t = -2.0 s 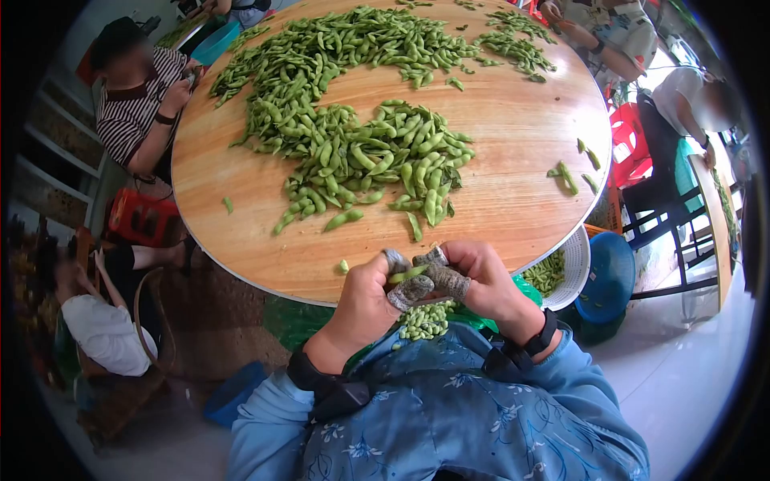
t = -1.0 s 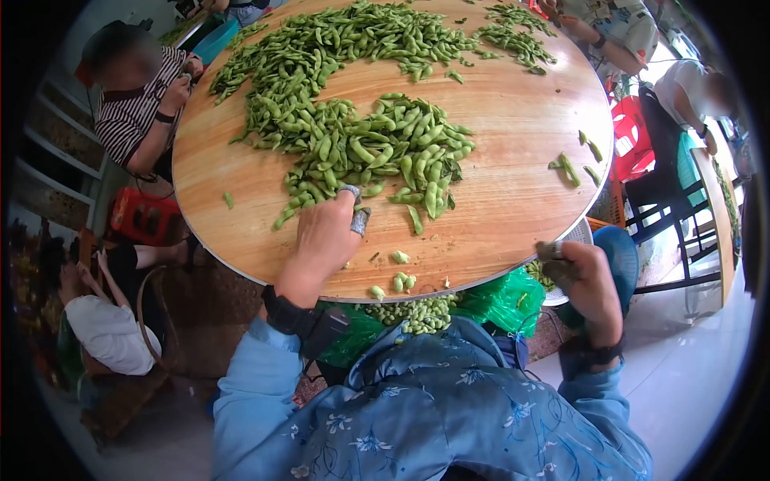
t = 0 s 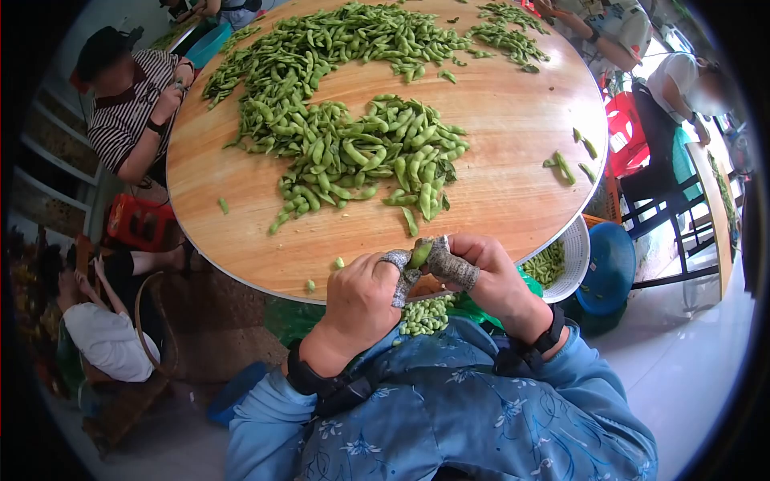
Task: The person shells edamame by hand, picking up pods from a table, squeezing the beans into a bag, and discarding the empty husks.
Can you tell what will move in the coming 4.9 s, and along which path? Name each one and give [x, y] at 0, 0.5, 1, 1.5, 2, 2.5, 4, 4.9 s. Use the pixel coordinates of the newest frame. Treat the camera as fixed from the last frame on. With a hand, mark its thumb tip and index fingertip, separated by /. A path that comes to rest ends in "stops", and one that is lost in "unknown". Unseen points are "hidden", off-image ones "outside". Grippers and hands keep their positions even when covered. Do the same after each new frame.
green edamame pod: [420, 255] [422, 262] [422, 266] [425, 263] [430, 262] [436, 262] [548, 252] hidden
left hand: [398, 276]/[400, 262] [388, 291]/[400, 267] [413, 281]/[413, 269] [424, 273]/[427, 263] [399, 269]/[401, 244] [416, 288]/[410, 283] [332, 275]/[340, 254] [407, 208]/[422, 196]
right hand: [435, 259]/[419, 258] [443, 261]/[425, 265] [437, 264]/[423, 265] [439, 276]/[440, 271] [445, 268]/[450, 264] [437, 273]/[425, 273] [553, 257]/[550, 251] [580, 251]/[588, 258]

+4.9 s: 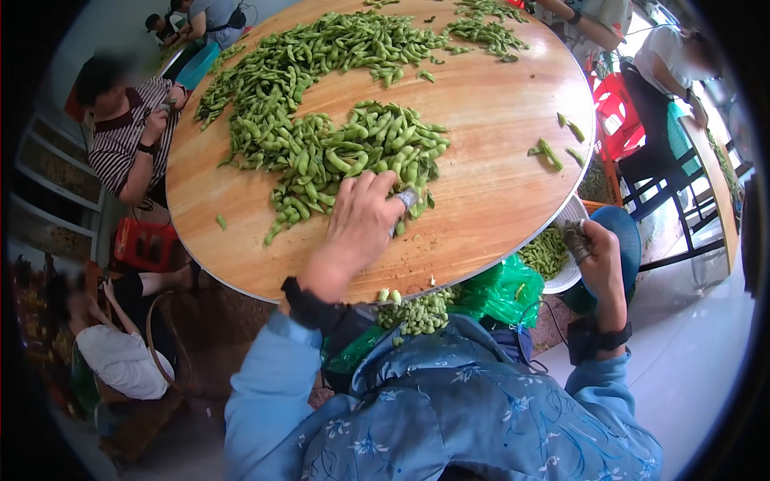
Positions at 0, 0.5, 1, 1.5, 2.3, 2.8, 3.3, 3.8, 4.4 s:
green edamame pod: hidden hidden [425, 241] [429, 251] [421, 254] [415, 267] [416, 294] hidden hidden
left hand: [389, 210]/[403, 196] [421, 238]/[418, 232] [413, 264]/[414, 251] [393, 283]/[396, 272] [421, 273]/[414, 265] [420, 282]/[421, 279] [401, 308]/[419, 294] [371, 258]/[362, 243] [359, 234]/[353, 221]
right hand: [571, 237]/[580, 243] [451, 232]/[440, 218] [454, 232]/[439, 212] [445, 250]/[432, 257] [432, 254]/[423, 257] [423, 273]/[423, 274] [440, 297]/[444, 290] [568, 262]/[576, 256] [419, 245]/[404, 241]

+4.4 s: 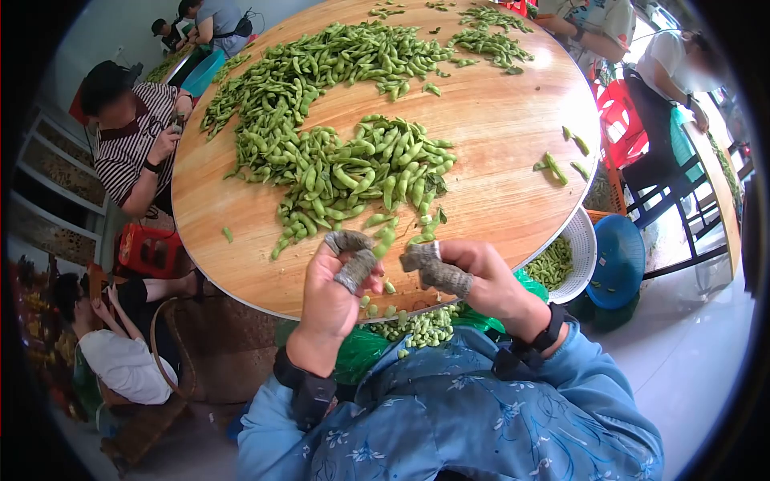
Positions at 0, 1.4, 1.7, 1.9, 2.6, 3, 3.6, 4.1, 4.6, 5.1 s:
curved green edamame pod: [381, 245] [415, 270] [416, 269] [414, 276] [415, 280] [407, 284] [399, 278] [394, 283] [399, 268] [492, 242]
left hand: [367, 254]/[361, 241] [412, 282]/[402, 263] [411, 285]/[409, 278] [401, 280]/[408, 277] [416, 296]/[413, 283] [417, 293]/[411, 282] [406, 289]/[409, 282] [400, 292]/[407, 276] [399, 292]/[404, 276] [388, 296]/[391, 279]
right hand: [426, 266]/[411, 260] [426, 268]/[418, 270] [427, 283]/[420, 278] [428, 290]/[421, 282] [424, 290]/[429, 290] [426, 295]/[429, 290] [425, 299]/[423, 292] [418, 298]/[418, 294] [418, 275]/[413, 273] [509, 240]/[504, 228]

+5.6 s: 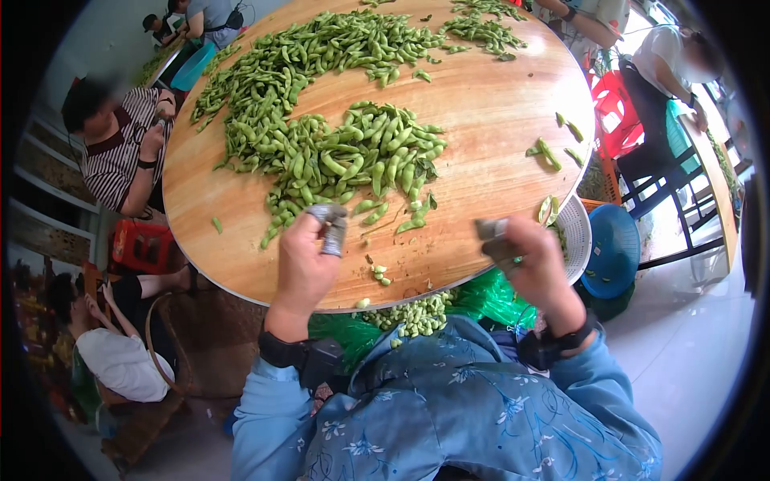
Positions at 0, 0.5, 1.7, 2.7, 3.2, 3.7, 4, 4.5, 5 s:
green edamame pod: [375, 215] [375, 215] [406, 262] [403, 259] [405, 267] [407, 263] [409, 261] [416, 252] [405, 244]
left hand: [343, 227]/[344, 217] [367, 272]/[367, 268] [399, 268]/[394, 261] [384, 263]/[396, 264] [394, 273]/[395, 261] [396, 269]/[402, 257] [398, 268]/[393, 238] [403, 275]/[413, 252] [398, 262]/[392, 253]
right hand: [489, 251]/[485, 233] [482, 236]/[466, 216] [419, 258]/[407, 257] [418, 264]/[407, 260] [416, 279]/[420, 274] [431, 292]/[422, 275] [425, 262]/[419, 262] [449, 238]/[428, 244] [429, 254]/[414, 249]

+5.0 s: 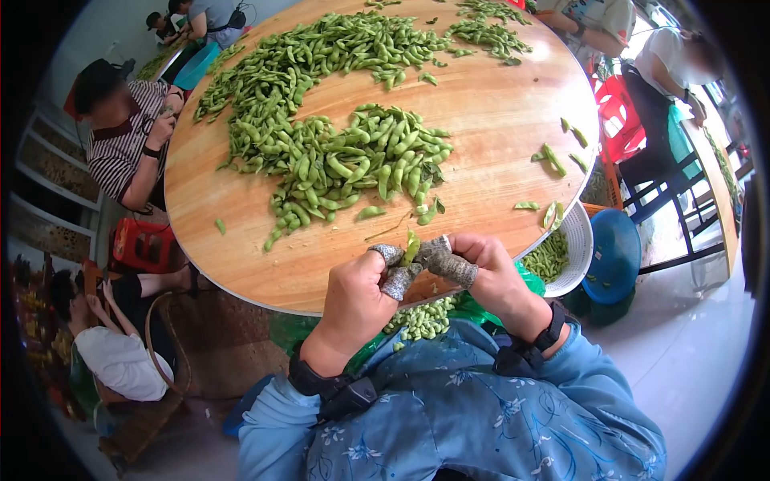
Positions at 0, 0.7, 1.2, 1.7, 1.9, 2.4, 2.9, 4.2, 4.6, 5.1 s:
green edamame pod: [411, 249] [413, 255] [416, 257] [416, 262] [416, 267] [406, 267] [406, 280] [541, 210] stops
short green edamame pod: [369, 213] [369, 213] [369, 213] [369, 213] [369, 213] [369, 213] [369, 213] [410, 256] [416, 266] [412, 265]
left hand: [405, 267]/[399, 257] [403, 276]/[399, 273] [399, 281]/[398, 276] [414, 285]/[417, 280] [416, 287]/[416, 281] [394, 271]/[401, 275] [398, 289]/[403, 285] [395, 259]/[397, 255] [403, 269]/[401, 265] [407, 283]/[407, 261]
right hand: [436, 259]/[421, 254] [425, 265]/[413, 264] [424, 267]/[417, 271] [425, 277]/[419, 276] [425, 285]/[426, 274] [415, 287]/[418, 277] [422, 299]/[426, 289] [432, 264]/[416, 257] [427, 268]/[417, 267] [423, 264]/[412, 265]

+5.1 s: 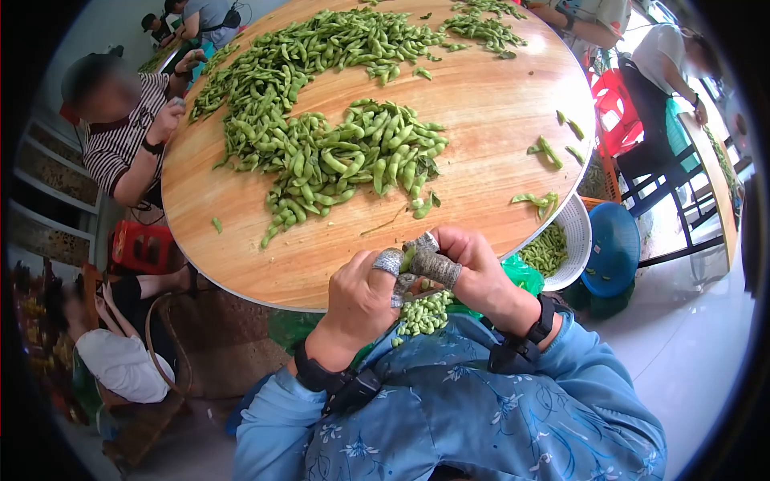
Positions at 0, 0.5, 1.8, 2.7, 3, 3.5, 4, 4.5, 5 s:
short green edamame pod: [407, 259] [402, 269] [560, 190] stops
green edamame pod: hidden hidden hidden [413, 246] [413, 248] [412, 249] [401, 271] [392, 273] [405, 272]
left hand: [403, 277]/[403, 255] [389, 273]/[397, 277] [371, 174]/[391, 155] [401, 265]/[396, 254] [400, 268]/[395, 256] [421, 274]/[412, 261] [406, 285]/[397, 279] [405, 289]/[408, 280] [410, 287]/[429, 282]
right hand: [418, 257]/[407, 258] [413, 280]/[416, 277] [535, 228]/[533, 218] [426, 263]/[413, 260] [420, 262]/[412, 261] [422, 260]/[414, 260] [414, 284]/[419, 275] [414, 288]/[418, 279] [443, 293]/[434, 276]

